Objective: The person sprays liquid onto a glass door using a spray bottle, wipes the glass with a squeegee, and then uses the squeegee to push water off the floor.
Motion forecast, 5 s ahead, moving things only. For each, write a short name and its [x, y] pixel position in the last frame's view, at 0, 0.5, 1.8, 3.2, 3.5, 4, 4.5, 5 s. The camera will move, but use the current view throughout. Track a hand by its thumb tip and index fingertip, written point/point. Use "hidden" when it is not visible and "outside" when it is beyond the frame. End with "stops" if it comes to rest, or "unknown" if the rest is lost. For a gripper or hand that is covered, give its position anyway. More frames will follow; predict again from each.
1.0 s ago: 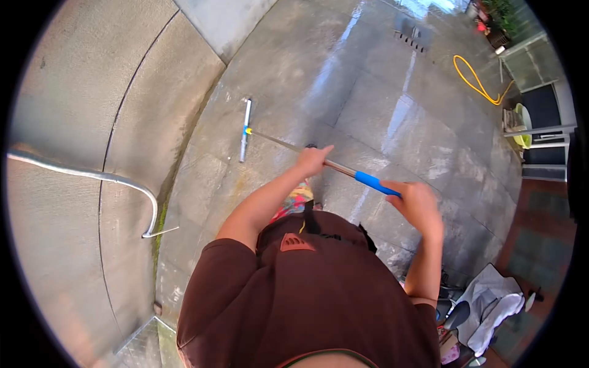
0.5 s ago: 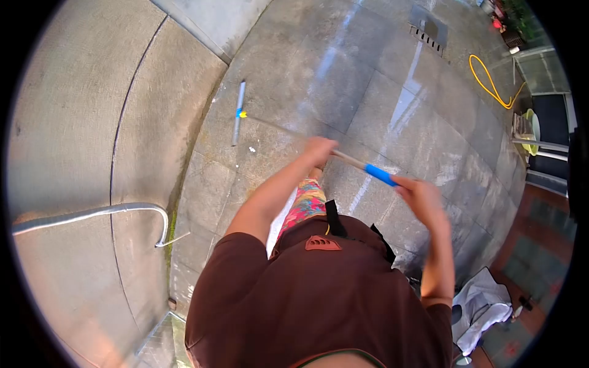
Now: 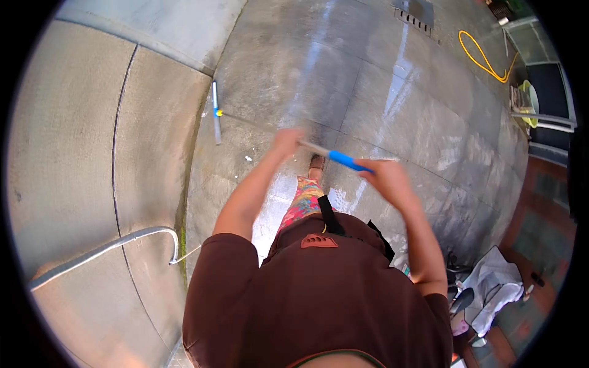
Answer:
long floor squeegee with blue grip: [309, 146] [416, 160] [419, 44] outside outside outside outside outside
left hand: [299, 143]/[301, 137] [402, 162]/[405, 156] [399, 55]/[400, 54] outside [461, 6]/[462, 8] outside outside outside
right hand: [361, 175]/[358, 163] [477, 207]/[478, 198] [470, 57]/[466, 51] outside [504, 1]/[504, 1] outside outside outside

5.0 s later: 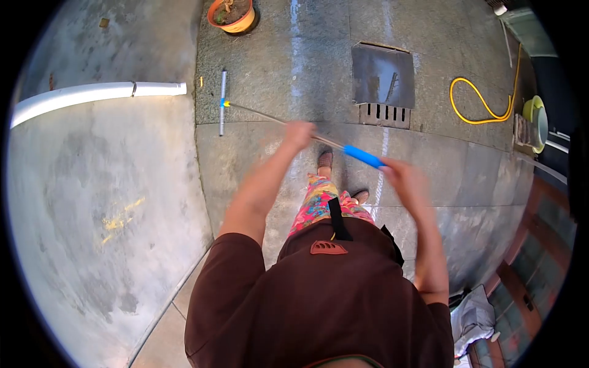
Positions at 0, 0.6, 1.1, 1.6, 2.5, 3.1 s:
long floor squeegee with blue grip: [320, 139] [416, 151] [345, 123] [440, 178] [501, 79] [511, 33]
left hand: [310, 133]/[312, 131] [403, 149]/[407, 143] [328, 119]/[330, 117] [419, 168]/[417, 161] [463, 63]/[465, 60] [509, 30]/[505, 26]
right hand: [386, 170]/[386, 159] [494, 201]/[496, 199] [407, 168]/[408, 159] [470, 247]/[476, 240] [543, 124]/[540, 116] unknown

